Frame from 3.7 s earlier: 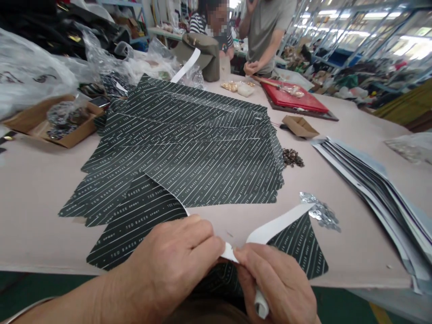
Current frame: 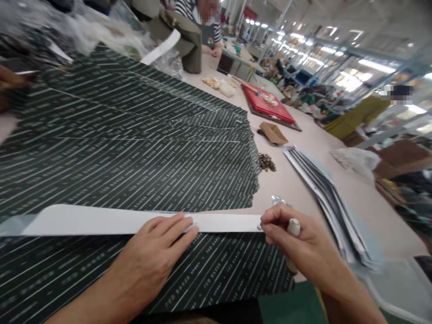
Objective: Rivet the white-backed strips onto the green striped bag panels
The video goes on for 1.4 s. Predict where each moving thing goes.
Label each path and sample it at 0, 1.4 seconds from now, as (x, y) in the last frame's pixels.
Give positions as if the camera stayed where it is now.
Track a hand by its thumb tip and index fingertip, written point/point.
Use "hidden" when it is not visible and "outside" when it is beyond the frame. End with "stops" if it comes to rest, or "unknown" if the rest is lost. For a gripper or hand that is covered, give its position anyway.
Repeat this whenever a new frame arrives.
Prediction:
green striped panel with white strip: (169, 261) (158, 272)
white-handled pressing tool: (293, 243) (220, 215)
small silver washer: (260, 227) (191, 223)
left hand: (173, 242)/(197, 231) (182, 243)/(195, 229)
right hand: (263, 223)/(261, 227) (247, 180)/(242, 188)

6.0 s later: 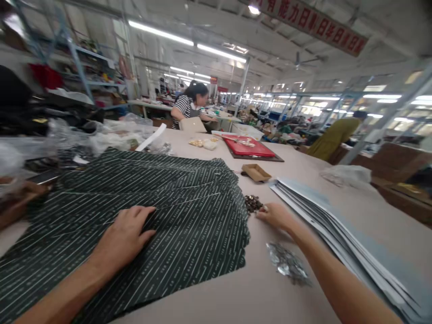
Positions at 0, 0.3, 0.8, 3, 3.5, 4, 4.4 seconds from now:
green striped panel with white strip: (138, 252) (138, 252) (134, 267) (128, 302) outside outside outside
white-handled pressing tool: (263, 210) (261, 209) (262, 208) hidden outside outside outside
left hand: (148, 227)/(152, 210) (147, 229)/(152, 211) (145, 233)/(149, 223) (130, 257)/(138, 259) outside outside outside

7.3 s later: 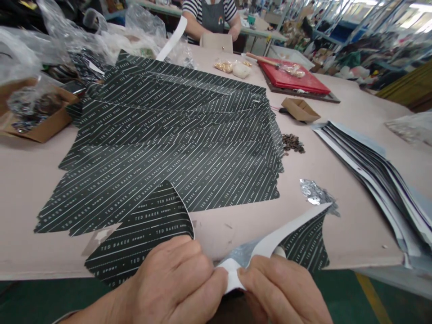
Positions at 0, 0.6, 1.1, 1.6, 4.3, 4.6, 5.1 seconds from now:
green striped panel with white strip: (228, 299) (217, 286) (190, 266) (181, 267) (204, 210) (183, 242) (184, 244)
white-handled pressing tool: (279, 255) (265, 269) (249, 234) (250, 220) (231, 173) stops
pink and black double-bladed cutter: hidden hidden hidden hidden (288, 126) (258, 170) (241, 191)
small dark metal rivet: hidden (225, 252) (209, 219) (213, 219) hidden hidden hidden
left hand: (207, 273)/(222, 278) (217, 248)/(224, 259) (196, 215)/(193, 224) (198, 224)/(198, 228) (185, 199)/(181, 209) (185, 197)/(183, 204) (188, 200)/(185, 207)
right hand: (253, 282)/(240, 277) (239, 249)/(230, 246) (222, 221)/(213, 215) (216, 217)/(216, 228) (298, 111)/(297, 117) (271, 156)/(258, 161) (240, 184)/(243, 187)

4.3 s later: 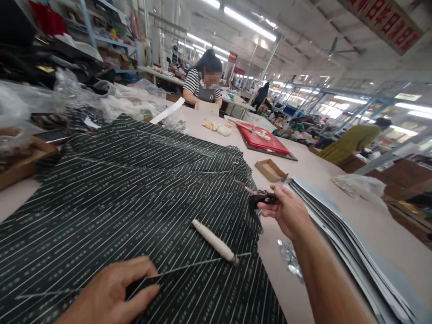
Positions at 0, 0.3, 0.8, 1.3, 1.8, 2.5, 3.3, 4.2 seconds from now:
green striped panel with white strip: (179, 304) outside outside outside outside outside stops
pink and black double-bladed cutter: (265, 197) (242, 249) (228, 276) (225, 295) (223, 312) outside outside outside
left hand: (157, 288)/(148, 303) (158, 289)/(153, 297) (161, 294)/(155, 303) (163, 298)/(158, 311) (162, 295)/(155, 309) (161, 292)/(157, 303) (158, 294)/(155, 306) (158, 291)/(155, 305)
right hand: (271, 187)/(270, 189) (252, 240)/(241, 236) (223, 271)/(226, 270) (200, 298)/(204, 291) (190, 300)/(193, 294) outside outside outside

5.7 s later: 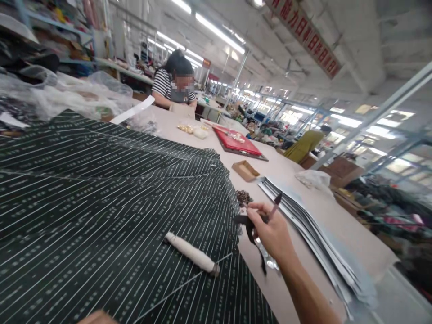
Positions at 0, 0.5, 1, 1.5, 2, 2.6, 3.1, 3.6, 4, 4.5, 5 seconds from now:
pink and black double-bladed cutter: (257, 221) (252, 165) (251, 177) stops
right hand: (248, 209)/(246, 209) (240, 172)/(242, 165) (192, 226)/(186, 227) (163, 246)/(170, 247) outside outside outside outside outside outside outside

